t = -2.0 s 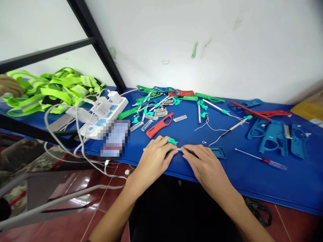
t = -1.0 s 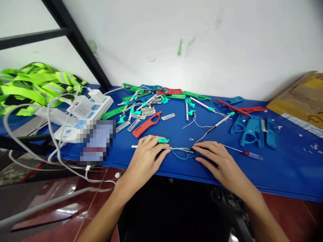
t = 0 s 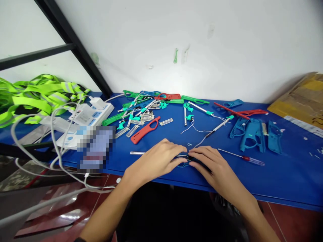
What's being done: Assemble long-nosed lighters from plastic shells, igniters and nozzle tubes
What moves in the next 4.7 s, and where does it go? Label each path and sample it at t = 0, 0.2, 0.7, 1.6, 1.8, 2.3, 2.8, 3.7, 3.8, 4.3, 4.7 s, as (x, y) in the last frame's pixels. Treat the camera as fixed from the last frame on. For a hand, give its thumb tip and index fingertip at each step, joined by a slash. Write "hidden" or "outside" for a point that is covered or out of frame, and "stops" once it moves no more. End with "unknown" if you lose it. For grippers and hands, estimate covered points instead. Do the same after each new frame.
left hand: (186, 161)/(185, 157) (184, 157)/(183, 156) (184, 154)/(181, 156) (184, 155)/(181, 156) (184, 154)/(181, 155) (183, 155)/(181, 155) (183, 155)/(180, 156) (172, 152)/(181, 137) (177, 154)/(182, 142) (181, 155)/(176, 158) (178, 158)/(178, 154)
right hand: (191, 163)/(187, 155) (191, 162)/(186, 155) (197, 156)/(192, 156) (195, 162)/(192, 160) (195, 162)/(192, 160) (194, 164)/(190, 161) stops

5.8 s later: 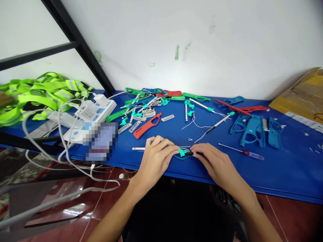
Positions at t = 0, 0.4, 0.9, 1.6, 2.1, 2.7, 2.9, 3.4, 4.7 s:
right hand: (195, 154)/(191, 153) (196, 154)/(191, 154) (197, 154)/(192, 153) (196, 154)/(191, 153) (195, 155)/(190, 155) (195, 155)/(190, 154) (197, 156)/(190, 153) (197, 156)/(190, 154) (207, 163)/(191, 157)

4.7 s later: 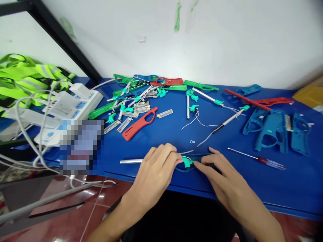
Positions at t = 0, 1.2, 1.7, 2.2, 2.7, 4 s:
metal nozzle tube with wired green igniter: (160, 160) (157, 163) (156, 162) (157, 161) (154, 166) (149, 166)
left hand: (180, 159)/(180, 159) (173, 168)/(178, 158) (171, 167)/(177, 160) (172, 167)/(177, 161) (172, 167)/(177, 160) (171, 149)/(179, 140)
right hand: (213, 172)/(192, 165) (215, 172)/(184, 161) (205, 170)/(183, 157) (196, 171)/(187, 161) (195, 171)/(187, 159) (171, 115)/(164, 111)

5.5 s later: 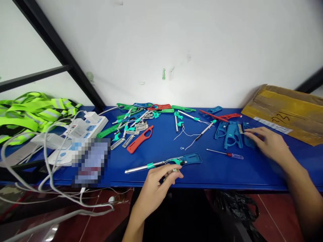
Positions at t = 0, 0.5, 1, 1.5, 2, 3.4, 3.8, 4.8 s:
clear gas tank: (171, 172) (170, 169) (167, 165) (170, 156) (180, 165) (182, 164) stops
small white plastic lever: hidden hidden hidden (205, 151) (187, 162) (189, 165) stops
left hand: (178, 170)/(183, 169) (178, 166)/(183, 166) (174, 163)/(178, 163) (172, 155)/(179, 154) (181, 166)/(185, 165) (186, 167)/(185, 165) (185, 166)/(185, 164) (184, 165)/(184, 163)
right hand: (247, 133)/(245, 132) (253, 128)/(251, 128) (258, 128)/(258, 131) (208, 153)/(205, 152) (190, 163)/(188, 163) (192, 164)/(188, 166) (191, 164)/(188, 167) (190, 164)/(186, 169)

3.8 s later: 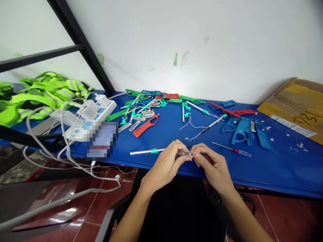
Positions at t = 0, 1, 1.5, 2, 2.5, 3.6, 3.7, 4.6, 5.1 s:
clear gas tank: (185, 154) (185, 152) (184, 153) (192, 159) (208, 147) (197, 148) stops
small white plastic lever: (192, 155) (191, 154) (191, 156) (190, 160) (204, 147) (188, 148) stops
left hand: (189, 154)/(189, 153) (187, 153)/(187, 152) (188, 155)/(187, 153) (187, 157)/(189, 156) (176, 140)/(180, 139) (183, 147)/(184, 149) stops
right hand: (195, 154)/(191, 156) (194, 153)/(189, 157) (195, 156)/(189, 157) (192, 162)/(189, 153) (203, 152)/(201, 146) (196, 150)/(189, 145) (196, 150)/(189, 145) (196, 152)/(189, 146) (196, 155)/(189, 147)

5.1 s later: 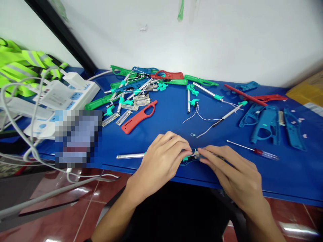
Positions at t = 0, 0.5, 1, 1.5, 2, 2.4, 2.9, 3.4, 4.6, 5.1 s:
left hand: (191, 151)/(190, 153) (190, 150)/(190, 154) (188, 155)/(192, 145) (182, 165)/(183, 151) (179, 161)/(184, 150) (178, 161)/(184, 150) (179, 161)/(183, 150) (193, 166)/(193, 150) (187, 161)/(197, 150) (189, 162)/(194, 145)
right hand: (206, 159)/(197, 151) (204, 159)/(196, 152) (204, 154)/(197, 147) (208, 156)/(197, 148) (205, 158)/(198, 147) (211, 158)/(201, 147) (214, 151)/(202, 144) (212, 153)/(202, 145) (207, 165)/(201, 144) (209, 167)/(202, 149)

